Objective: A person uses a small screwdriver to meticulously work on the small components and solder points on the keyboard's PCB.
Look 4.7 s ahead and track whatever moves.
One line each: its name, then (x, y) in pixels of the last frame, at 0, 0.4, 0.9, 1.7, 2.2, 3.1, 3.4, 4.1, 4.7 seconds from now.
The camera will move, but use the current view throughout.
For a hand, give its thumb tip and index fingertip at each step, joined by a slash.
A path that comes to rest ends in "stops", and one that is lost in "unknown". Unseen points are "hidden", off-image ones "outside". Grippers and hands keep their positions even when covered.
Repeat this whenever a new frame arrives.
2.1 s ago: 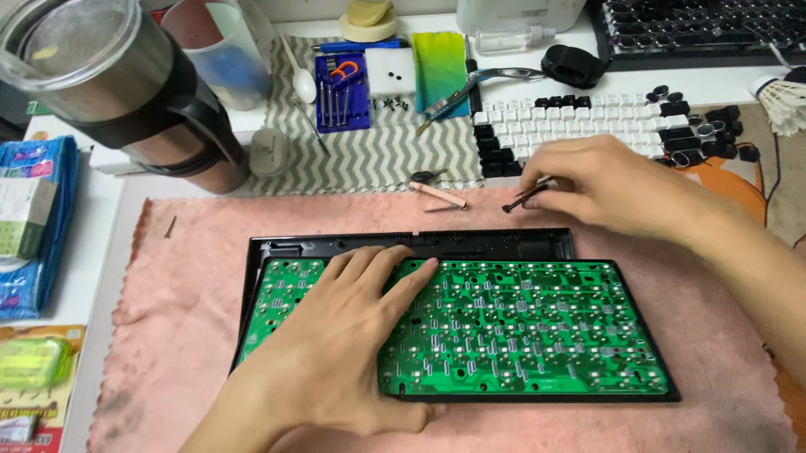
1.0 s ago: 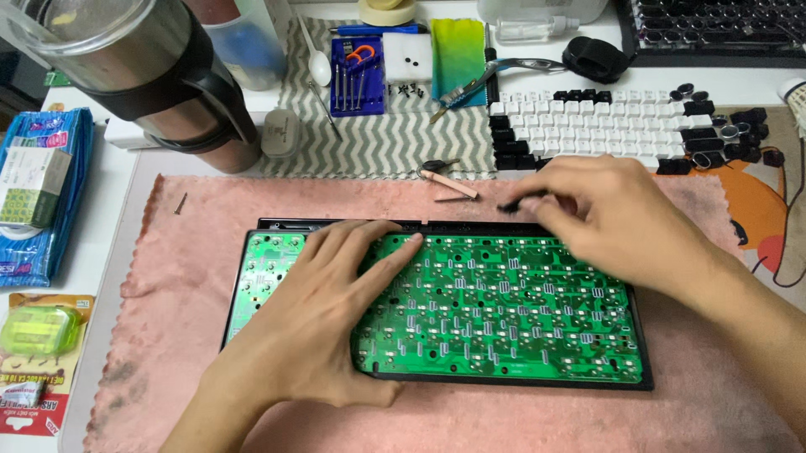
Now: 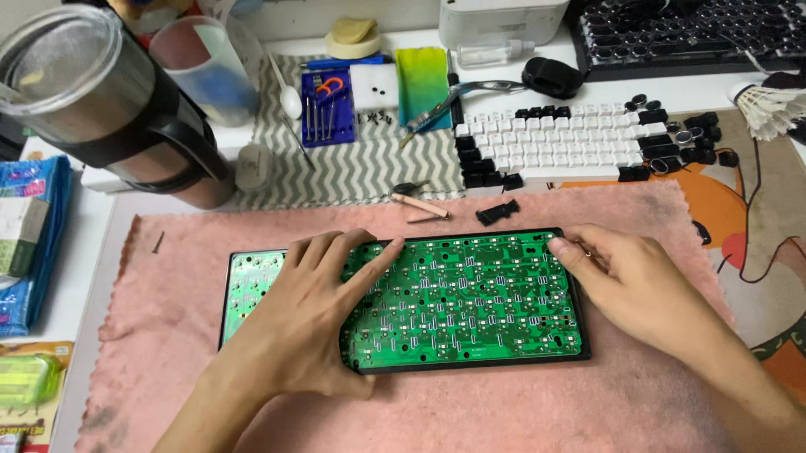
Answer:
green keyboard PCB in black frame: (405, 302) (454, 311) (452, 311) (445, 316) stops
black keyboard case shell: (428, 248) (450, 243) (447, 245) hidden hidden hidden hidden hidden hidden
small silver screwdriver: (588, 254) (648, 260) (611, 251) (549, 289) (536, 301) (513, 263) (514, 265) (517, 269) (520, 268)
left hand: (378, 400)/(401, 242) (429, 411)/(453, 262) (452, 404)/(475, 278) (446, 365)/(459, 286) (446, 381)/(461, 289) (444, 385)/(452, 293) (441, 380)/(453, 292) (440, 370)/(454, 291) (444, 377)/(457, 291)
right hand: (555, 248)/(559, 272) (610, 260)/(606, 248) (588, 260)/(570, 214) (526, 281)/(506, 272) (506, 302)/(500, 286) (495, 264)/(502, 263) (494, 264)/(503, 261) (489, 270)/(500, 271) (498, 267)/(507, 266)

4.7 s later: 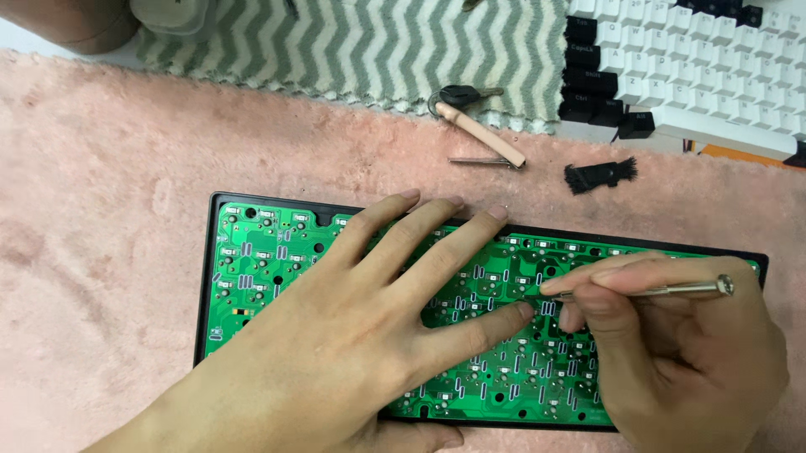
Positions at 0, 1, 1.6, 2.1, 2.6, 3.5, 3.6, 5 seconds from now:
green keyboard PCB in black frame: (479, 325) (479, 325) (479, 325) (479, 325) (479, 325) (471, 330) (471, 335) (462, 349)
small silver screwdriver: (639, 293) (638, 291) (636, 291) (634, 292) (623, 285) (685, 171) (660, 170) (769, 284)
small black brush: (600, 175) (600, 175) (600, 175) (600, 175) (600, 175) (600, 175) (604, 176) (618, 193)
left hand: (478, 444)/(531, 317) (483, 441)/(531, 316) (479, 443)/(528, 317) (478, 442)/(527, 317) (472, 449)/(541, 307) outside/(525, 282) (476, 447)/(519, 291) outside/(486, 334)
right hand: (595, 277)/(614, 282) (591, 276)/(610, 287) (592, 277)/(611, 286) (583, 275)/(605, 284) (575, 279)/(593, 281) (647, 185)/(633, 147) (625, 195)/(609, 149) outside/(706, 258)

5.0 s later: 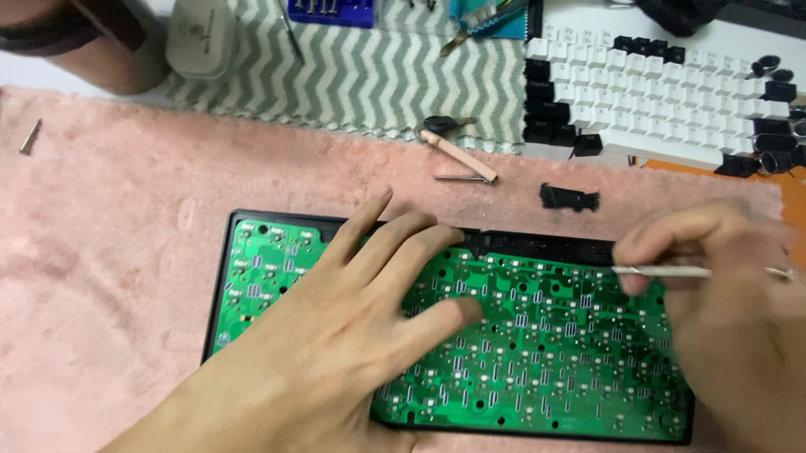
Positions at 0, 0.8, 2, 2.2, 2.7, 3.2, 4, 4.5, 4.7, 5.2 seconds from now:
green keyboard PCB in black frame: (447, 337) (446, 335) (456, 322) (468, 326) stops
small silver screwdriver: (693, 272) (655, 231) (591, 316) (590, 323) (577, 343) (554, 347) (549, 347) (550, 350) (551, 349) (540, 353)
left hand: (468, 448)/(465, 319) (452, 437)/(459, 312) (442, 428)/(465, 294) (460, 428)/(494, 298) (472, 422)/(493, 306) (484, 411)/(507, 310) (479, 420)/(502, 306) (464, 422)/(503, 306) (478, 418)/(504, 305) (464, 418)/(497, 303)
right hand: (736, 211)/(646, 254) (639, 203)/(612, 230) (560, 305)/(532, 274) (551, 307)/(535, 280) (538, 333)/(525, 298) (517, 322)/(505, 309) (517, 329)/(501, 305) (515, 326)/(500, 313) (517, 326)/(502, 310) (506, 331)/(496, 309)

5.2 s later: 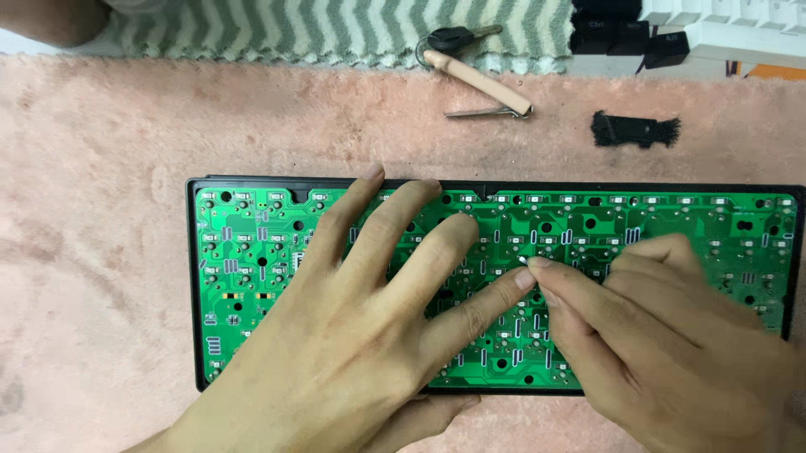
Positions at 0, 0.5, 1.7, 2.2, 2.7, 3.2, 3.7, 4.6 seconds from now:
left hand: (492, 398)/(533, 266) (492, 407)/(532, 271) (480, 411)/(526, 265) (475, 407)/(532, 266) (485, 407)/(536, 265) (488, 404)/(532, 269) (453, 427)/(474, 214) (471, 319)/(464, 187)
right hand: (546, 295)/(534, 269) (564, 298)/(534, 260) (551, 291)/(541, 273) (553, 307)/(545, 273) (552, 293)/(557, 284) (554, 294)/(543, 276) (552, 280)/(532, 272) (558, 278)/(530, 267)

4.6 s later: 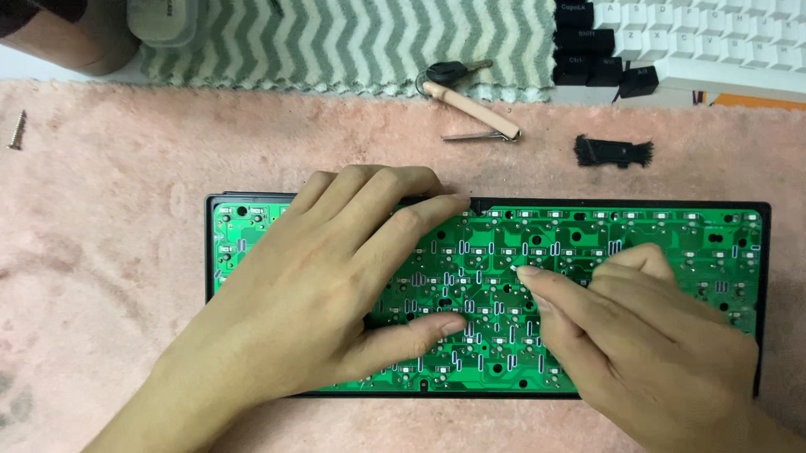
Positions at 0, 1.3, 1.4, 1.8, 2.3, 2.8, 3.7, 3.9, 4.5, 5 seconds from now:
small silver screwdriver: (582, 330) (583, 329) (583, 328) (584, 328) (590, 329) (587, 332) (605, 314) (594, 315) (587, 317) (583, 321)
left hand: (468, 324)/(460, 205) (472, 325)/(463, 206) (472, 325)/(463, 206) (471, 326)/(459, 207) (468, 329)/(463, 206) (468, 336)/(460, 210) (463, 336)/(438, 221) (463, 334)/(445, 202) (461, 330)/(453, 196) (461, 331)/(456, 196)
right hand: (547, 288)/(521, 278) (548, 278)/(525, 279) (550, 278)/(527, 277) (553, 276)/(525, 279) (547, 281)/(527, 275) (547, 288)/(521, 275) (554, 272)/(537, 260) (550, 271)/(525, 269) (548, 282)/(519, 275) (546, 276)/(519, 275)

